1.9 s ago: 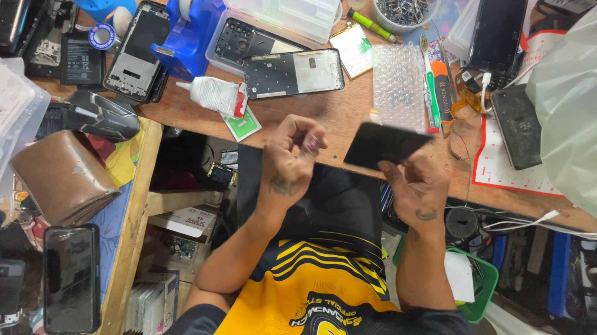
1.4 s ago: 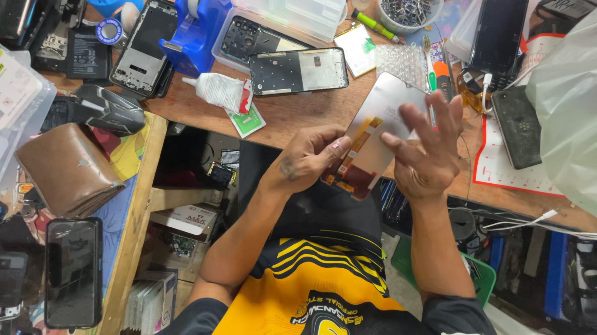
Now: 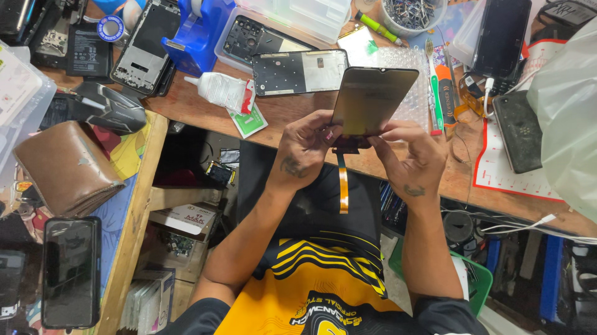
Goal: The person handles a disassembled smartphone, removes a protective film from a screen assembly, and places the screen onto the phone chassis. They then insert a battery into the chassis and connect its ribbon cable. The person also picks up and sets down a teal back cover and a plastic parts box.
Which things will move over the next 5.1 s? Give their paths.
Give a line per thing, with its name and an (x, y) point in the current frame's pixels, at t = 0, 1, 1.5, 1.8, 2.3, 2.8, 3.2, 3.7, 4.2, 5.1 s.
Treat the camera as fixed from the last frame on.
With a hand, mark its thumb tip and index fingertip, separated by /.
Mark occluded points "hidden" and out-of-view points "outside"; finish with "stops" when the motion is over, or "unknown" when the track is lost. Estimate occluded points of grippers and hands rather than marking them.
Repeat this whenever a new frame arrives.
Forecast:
phone screen assembly with orange ribbon cable: (371, 104) (348, 90) (376, 116) (368, 138) (347, 118) (355, 121) (354, 144) (350, 134) (360, 137) (370, 138)
bubble wrap sleeve: (408, 95) (408, 95) (408, 95) (408, 95) (390, 122) (344, 160) (344, 160) (341, 157) (350, 130) (351, 127)
left hand: (339, 131)/(349, 118) (329, 114)/(336, 103) (345, 117)/(353, 107) (356, 124)/(366, 119) (321, 111)/(334, 105) (333, 112)/(346, 110) (337, 131)/(342, 127) (355, 162)/(328, 121) (342, 176)/(345, 113) (332, 125)/(329, 111)
right hand: (372, 139)/(385, 132) (366, 167)/(371, 160) (401, 200)/(402, 179) (393, 158)/(395, 115) (384, 154)/(388, 132) (384, 165)/(378, 153) (402, 153)/(408, 127) (368, 167)/(368, 130) (394, 156)/(399, 126) (393, 147)/(401, 123)

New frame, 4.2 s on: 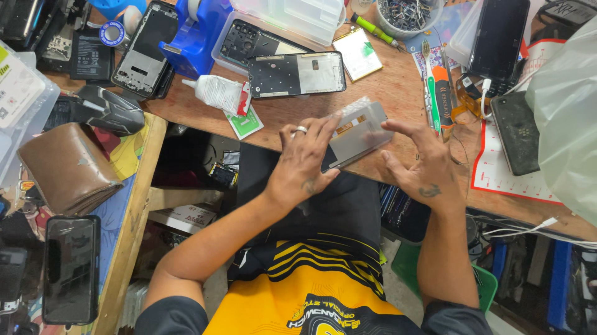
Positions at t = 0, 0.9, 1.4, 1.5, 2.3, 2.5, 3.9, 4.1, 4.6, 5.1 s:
small protective film with blue tab: hidden hidden (307, 134) (308, 132) hidden hidden (330, 130) (333, 131) (325, 138) (334, 142)
left hand: (337, 175)/(337, 112) (324, 124)/(320, 110) (295, 129)/(299, 137) (295, 129)/(302, 137) (315, 130)/(316, 132) (316, 131)/(317, 132) (301, 131)/(302, 139) stops
right hand: (387, 154)/(391, 124) (386, 145)/(393, 121) (322, 143)/(325, 134) (318, 143)/(320, 133) (323, 134)/(323, 129) (324, 133)/(324, 129) (341, 125)/(346, 127) (346, 121)/(350, 125) (326, 126)/(330, 118) (343, 131)/(348, 128)

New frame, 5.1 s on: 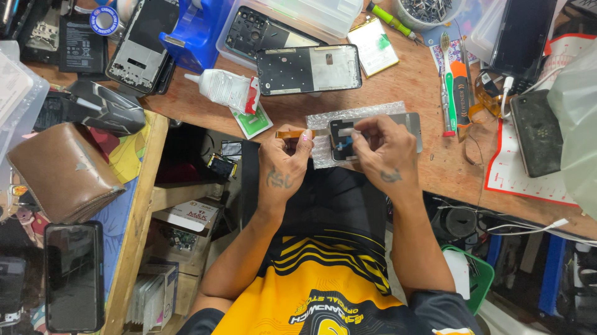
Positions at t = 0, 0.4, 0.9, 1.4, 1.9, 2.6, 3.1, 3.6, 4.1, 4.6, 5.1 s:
phone screen assembly with orange ribbon cable: (375, 136) (379, 138) (376, 139) (381, 139) (377, 140) (373, 138) (363, 139) (361, 136) stops
small protective film with blue tab: (344, 143) (355, 229) hidden hidden hidden hidden hidden hidden hidden hidden hidden
left hand: (310, 132)/(311, 137) (314, 131)/(315, 135) (326, 127)/(324, 126) (325, 126)/(324, 127) (333, 129)/(332, 127) (310, 134)/(315, 113) (320, 140)/(336, 129) (318, 134)/(334, 129) (323, 136)/(335, 128) stops
right hand: (355, 132)/(360, 129) (340, 227)/(344, 213) (363, 162)/(364, 132) (358, 252)/(351, 238) (364, 172)/(370, 111) (366, 165)/(369, 110) (355, 166)/(361, 114) (348, 140)/(367, 112) (353, 128)/(359, 120) stops

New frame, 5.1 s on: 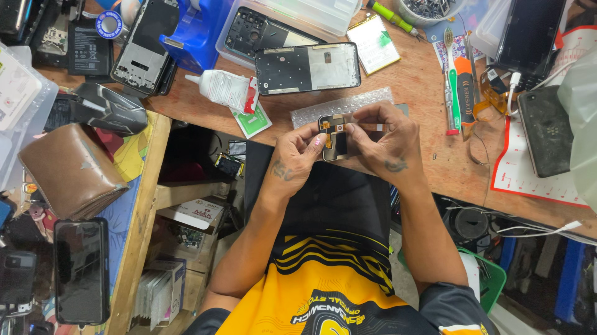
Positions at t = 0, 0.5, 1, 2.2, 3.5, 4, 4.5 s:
phone screen assembly with orange ribbon cable: (362, 133) (362, 133) (362, 133) (359, 133) (363, 129) (374, 118) (383, 120)
left hand: (325, 136)/(336, 128) (325, 137)/(336, 129) (325, 137)/(336, 128) (324, 136)/(334, 127) (333, 144)/(332, 128) (331, 144)/(328, 124) (344, 147)/(338, 125)
right hand: (349, 126)/(355, 116) (349, 125)/(355, 115) (349, 126)/(356, 112) (350, 125)/(366, 103) (392, 114)/(431, 91) (417, 149)/(432, 128) (394, 140)/(390, 122)

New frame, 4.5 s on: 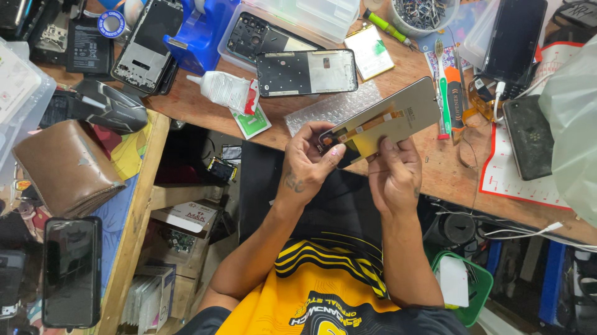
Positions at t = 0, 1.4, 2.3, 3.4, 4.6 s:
phone screen assembly with orange ribbon cable: (381, 122) (424, 132) (420, 133) (388, 127) (358, 132)
black and silver phone chassis: (307, 73) (307, 73) (311, 69) (325, 127) (332, 128)
left hand: (343, 147)/(337, 126) (295, 116)/(255, 44) (302, 96)/(274, 41) (318, 153)/(289, 51) (348, 163)/(312, 64)
right hand: (391, 142)/(387, 124) (457, 160)/(409, 114) (454, 161)/(408, 114) (390, 178)/(409, 120) (368, 178)/(378, 106)

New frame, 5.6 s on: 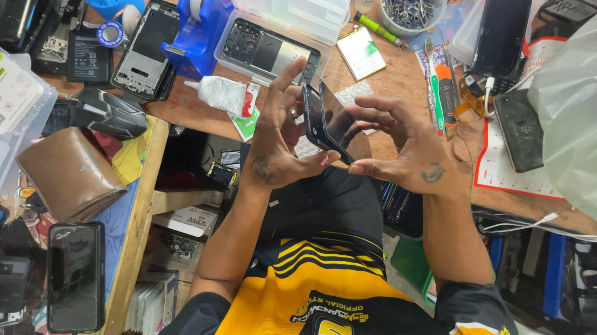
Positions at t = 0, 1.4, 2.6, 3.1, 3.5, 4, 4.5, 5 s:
phone screen assembly with orange ribbon cable: (341, 124) (339, 124) (336, 121) (336, 122) (332, 122) (320, 127) (320, 130) (318, 132)
black and silver phone chassis: (319, 124) (319, 125) (320, 125) (319, 125) (324, 125) (315, 130) (315, 132) (313, 134)
left hand: (339, 158)/(300, 64) (335, 157)/(302, 65) (345, 168)/(330, 88) (344, 166)/(333, 98) (338, 156)/(325, 95) (322, 164)/(309, 92) (321, 168)/(309, 93) (317, 172)/(309, 94)
right hand: (353, 174)/(359, 100) (350, 174)/(355, 100) (343, 166)/(359, 96) (345, 173)/(360, 98) (341, 171)/(359, 95) (373, 132)/(357, 120) (358, 146)/(350, 125) (359, 151)/(348, 128)

